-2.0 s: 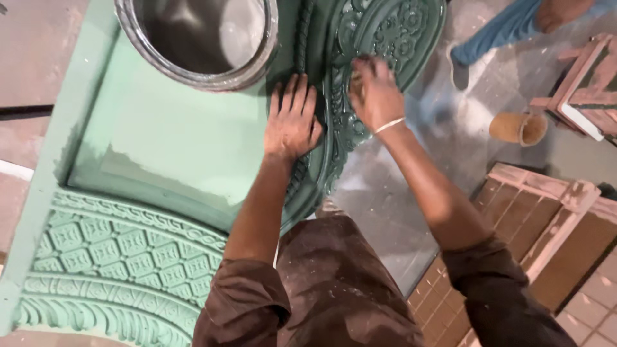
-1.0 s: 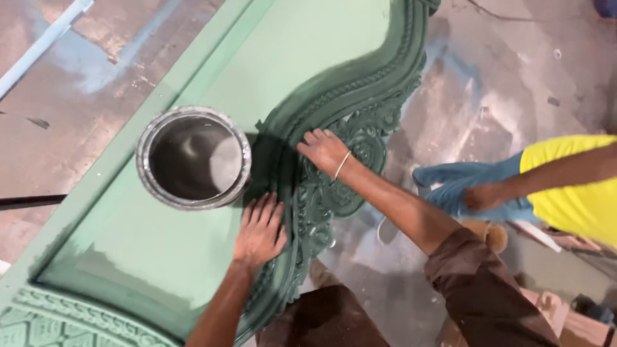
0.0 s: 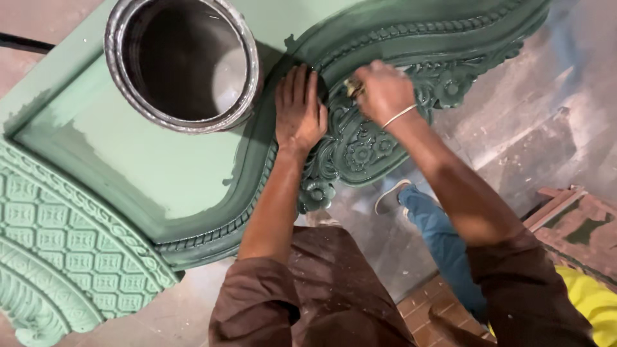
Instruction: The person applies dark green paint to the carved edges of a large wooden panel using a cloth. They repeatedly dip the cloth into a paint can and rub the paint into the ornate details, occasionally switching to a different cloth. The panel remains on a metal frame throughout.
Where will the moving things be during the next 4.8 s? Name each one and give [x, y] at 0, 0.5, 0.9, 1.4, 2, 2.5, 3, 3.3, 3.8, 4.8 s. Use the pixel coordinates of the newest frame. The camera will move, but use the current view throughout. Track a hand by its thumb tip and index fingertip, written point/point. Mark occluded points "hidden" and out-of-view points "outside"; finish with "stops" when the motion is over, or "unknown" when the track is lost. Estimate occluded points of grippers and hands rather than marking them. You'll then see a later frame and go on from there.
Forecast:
paint-stained yellow cloth: [354, 88] [352, 108] [345, 109] [342, 107] [358, 98] [347, 103] [341, 101] [337, 111] [366, 79] [370, 75]
left hand: [319, 103]/[311, 71] [321, 104]/[311, 69] [314, 112]/[305, 82] [318, 105]/[309, 74] [316, 106]/[308, 76] [316, 106]/[309, 75] [316, 105]/[309, 74] [316, 107]/[310, 75] [315, 113]/[312, 78] [321, 116]/[318, 83]
right hand: [363, 95]/[362, 79] [359, 107]/[353, 99] [348, 116]/[344, 111] [350, 118]/[344, 109] [367, 100]/[362, 87] [354, 116]/[351, 107] [343, 119]/[343, 113] [349, 114]/[344, 106] [373, 80]/[373, 67] [378, 74]/[377, 57]

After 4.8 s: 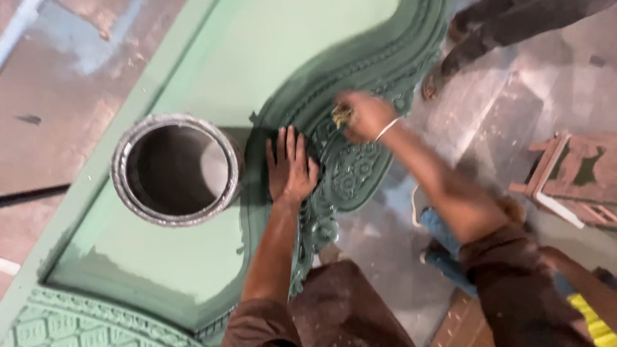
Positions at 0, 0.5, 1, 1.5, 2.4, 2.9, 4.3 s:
paint-stained yellow cloth: [341, 116] [350, 104] [371, 97] [374, 93] [380, 86] [370, 95] [367, 112]
left hand: [311, 161]/[299, 135] [311, 160]/[299, 134] [310, 159]/[298, 132] [310, 159]/[298, 132] [308, 157]/[297, 131] [309, 158]/[296, 130] [309, 134]/[293, 104]
right hand: [347, 113]/[341, 100] [362, 108]/[359, 98] [373, 93]/[370, 80] [361, 103]/[355, 95] [380, 97]/[380, 81] [373, 102]/[369, 95] [370, 114]/[363, 108]

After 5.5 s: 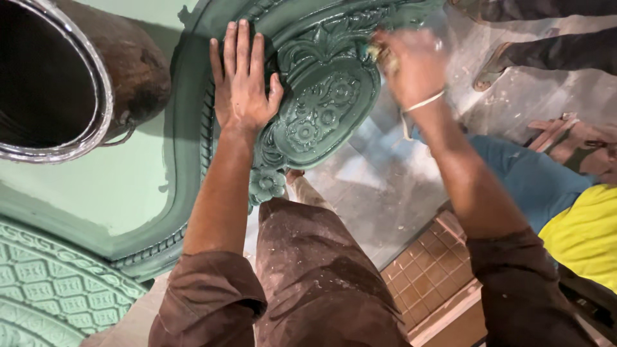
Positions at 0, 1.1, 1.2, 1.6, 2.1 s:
paint-stained yellow cloth: [380, 54] [383, 22] [381, 20] [384, 57] [363, 102]
right hand: [386, 60]/[378, 39] [392, 33]/[384, 14] [392, 26]/[386, 12] [387, 66]/[387, 40] [366, 107]/[366, 85]

